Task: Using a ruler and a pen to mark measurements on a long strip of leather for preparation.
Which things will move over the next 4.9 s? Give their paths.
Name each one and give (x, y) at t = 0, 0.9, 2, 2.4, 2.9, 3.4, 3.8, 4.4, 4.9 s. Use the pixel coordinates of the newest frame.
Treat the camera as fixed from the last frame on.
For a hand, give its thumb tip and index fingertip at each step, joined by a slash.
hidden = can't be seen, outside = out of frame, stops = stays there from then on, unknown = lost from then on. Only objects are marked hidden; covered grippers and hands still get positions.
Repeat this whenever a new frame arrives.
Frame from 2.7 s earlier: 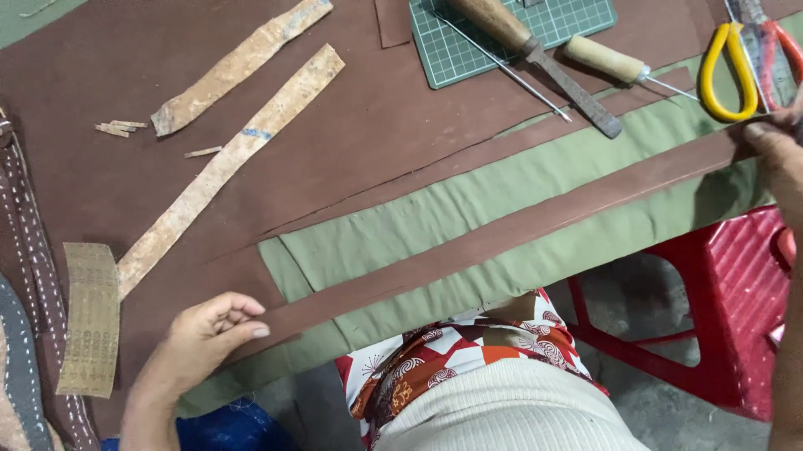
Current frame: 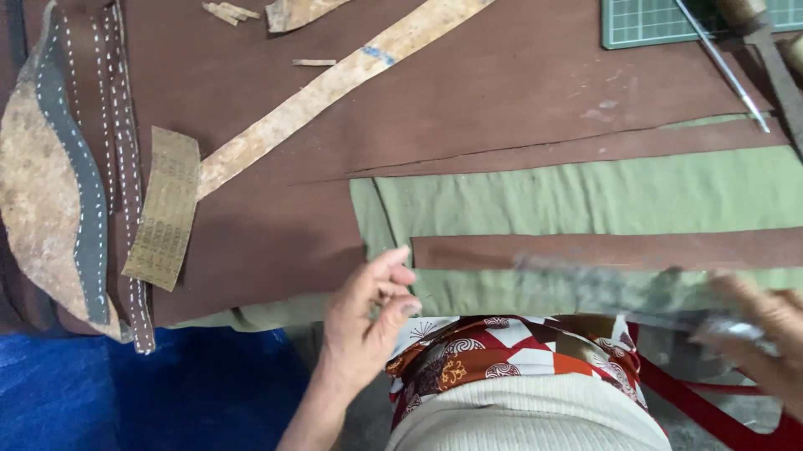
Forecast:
clear plastic ruler: (652, 291) (574, 297) (561, 262) (559, 260) (559, 258) (561, 257) (559, 256) (558, 254) (572, 249)
silver and black pen: (740, 331) (670, 328) (662, 298) (662, 297) (660, 297) (658, 297) (659, 297) (657, 293) (646, 290)
left hand: (414, 299)/(402, 253) (415, 305)/(417, 290) (412, 283)/(407, 255) (416, 287)/(411, 255) (419, 287)/(413, 254) (420, 288)/(414, 254) stops
right hand: (700, 353)/(702, 280) (664, 332)/(661, 286) (656, 301)/(642, 254) (657, 299)/(642, 252) (655, 299)/(641, 253) (655, 298)/(641, 252) (662, 296)/(644, 248) (661, 295)/(641, 248) (663, 296)/(634, 250)

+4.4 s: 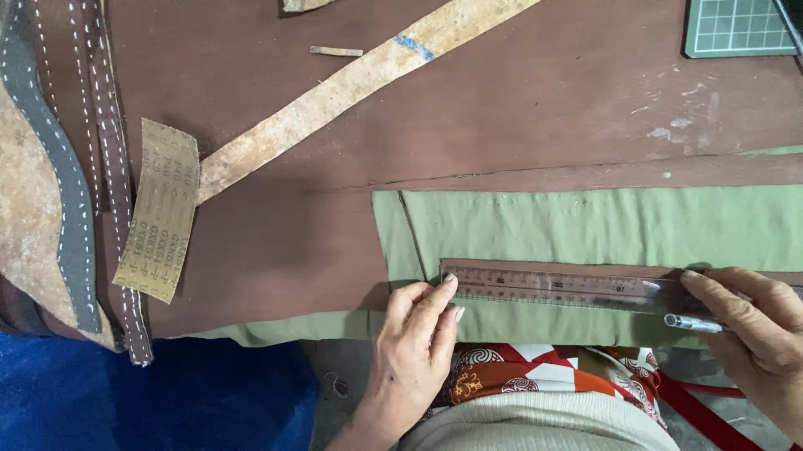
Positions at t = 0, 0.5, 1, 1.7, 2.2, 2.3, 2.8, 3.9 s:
clear plastic ruler: (620, 291) (629, 289) (626, 284) (627, 284) (633, 288) (632, 287) (619, 287) (637, 291)
silver and black pen: (709, 326) (699, 324) (696, 319) (697, 316) (649, 343) (646, 345) (641, 341) (546, 299)
left hand: (457, 311)/(452, 280) (461, 312)/(455, 280) (463, 311)/(455, 279) (466, 311)/(456, 280) (473, 310)/(460, 281) (477, 313)/(460, 279) (570, 357)/(555, 284) (553, 356)/(566, 312)
right hand: (711, 327)/(696, 276) (716, 329)/(690, 280) (716, 318)/(688, 273) (694, 311)/(688, 274) (679, 318)/(655, 287) (677, 326)/(656, 289) (665, 333)/(645, 290) (511, 306)/(497, 279)

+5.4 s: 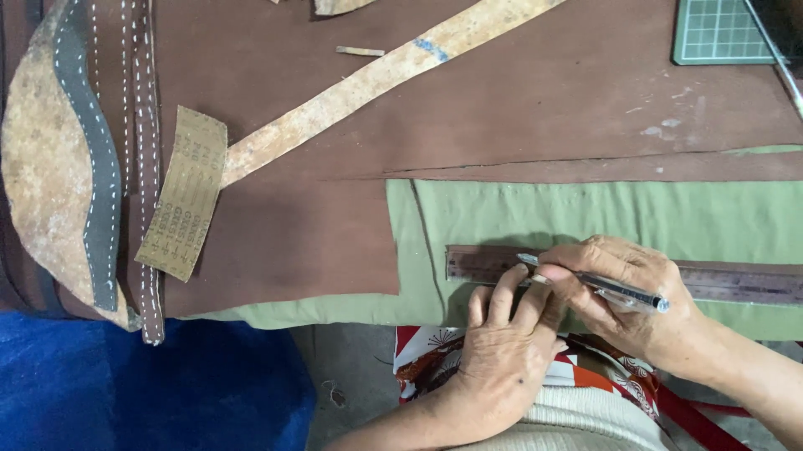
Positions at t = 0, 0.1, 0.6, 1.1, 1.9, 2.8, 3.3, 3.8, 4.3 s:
clear plastic ruler: (634, 274) (631, 274) (620, 276) (611, 276) (609, 273) (614, 272) (631, 279) (628, 297) (628, 322)
silver and black pen: (592, 281) (606, 283) (709, 296) (798, 306) outside (731, 300) (767, 314) outside outside
left hand: (568, 350)/(561, 283) (567, 346)/(563, 283) (566, 344)/(565, 280) (561, 342)/(563, 278) (561, 342)/(560, 279) (505, 285)/(490, 251) (463, 258)/(456, 227) (444, 256)/(451, 230) (457, 271)/(450, 259)
right hand: (553, 282)/(547, 265) (565, 281)/(561, 265) (657, 282)/(657, 273) (737, 290)/(735, 280) outside (736, 307)/(760, 265) (752, 327)/(787, 282) (786, 363)/(787, 348) (795, 394)/(772, 369)

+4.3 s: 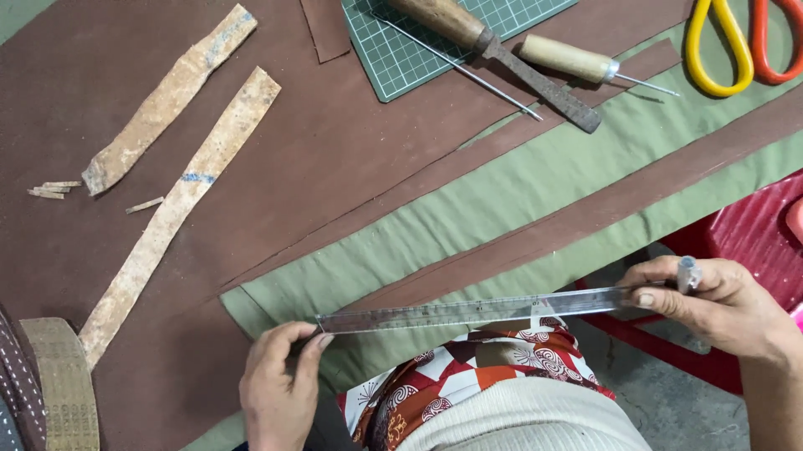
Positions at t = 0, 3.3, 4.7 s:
clear plastic ruler: (483, 311) (557, 218) (556, 227)
silver and black pen: (686, 276) hidden (718, 166)
left hand: (321, 340)/(314, 331) (422, 279)/(426, 275) (432, 289)/(433, 278)

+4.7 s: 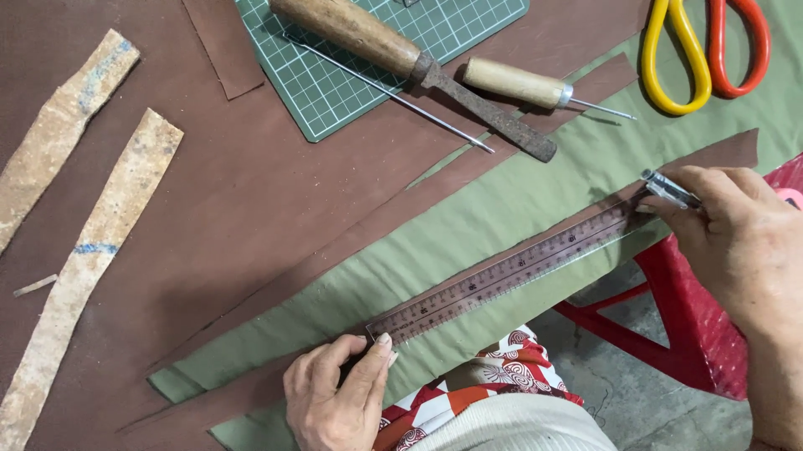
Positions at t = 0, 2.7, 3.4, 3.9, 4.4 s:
silver and black pen: (674, 192) (677, 206) (667, 215) (671, 215) (672, 211)
left hand: (388, 347)/(387, 339) (413, 357)/(416, 338) (478, 336)/(487, 302) (472, 336)/(488, 303) (471, 340)/(487, 304)
right hand: (651, 199)/(666, 176) (664, 218)/(672, 177) (656, 230)/(667, 186) stops

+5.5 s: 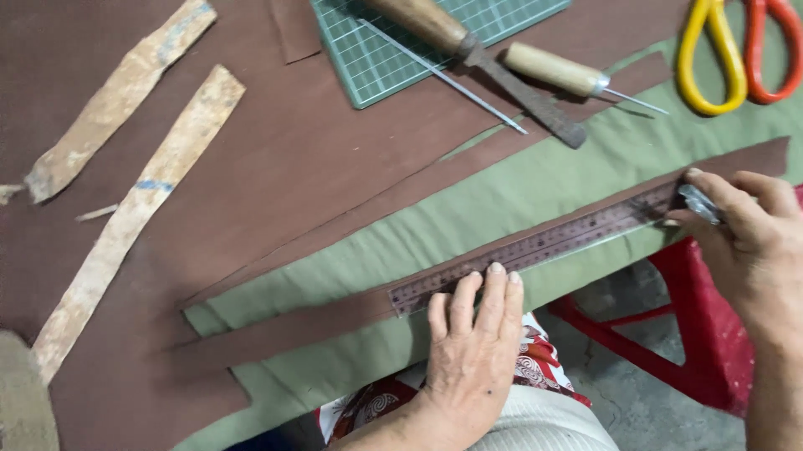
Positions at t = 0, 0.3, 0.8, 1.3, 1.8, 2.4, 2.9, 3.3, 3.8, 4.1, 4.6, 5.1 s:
clear plastic ruler: (542, 243) (543, 244) (550, 241) (554, 239) (551, 242) (548, 243) (552, 241) (557, 241) (558, 242) (556, 243) (549, 245) (543, 245)
silver and black pen: (703, 205) (703, 203) (705, 195) (706, 196) (589, 308) (432, 307) (449, 302) (492, 282) (524, 267) (531, 267) (593, 244) (698, 211)
left hand: (510, 307)/(512, 277) (523, 327)/(510, 278) (502, 322)/(512, 279) (499, 327)/(511, 281) (494, 343)/(510, 286) (495, 330)/(502, 282) (501, 336)/(511, 286) (508, 346)/(514, 294) (523, 344)/(510, 279) (523, 340)/(510, 280) (517, 335)/(510, 279) (516, 335)/(511, 278)
right hand: (676, 214)/(696, 174) (681, 211)/(694, 172) (673, 262)/(690, 175) (682, 239)/(695, 170) (570, 303)/(544, 287) (401, 331)/(403, 299) (415, 321)/(420, 300) (454, 298)/(460, 278) (486, 282)/(490, 264) (494, 279)/(497, 264) (547, 253)/(549, 240) (642, 220)/(634, 207)

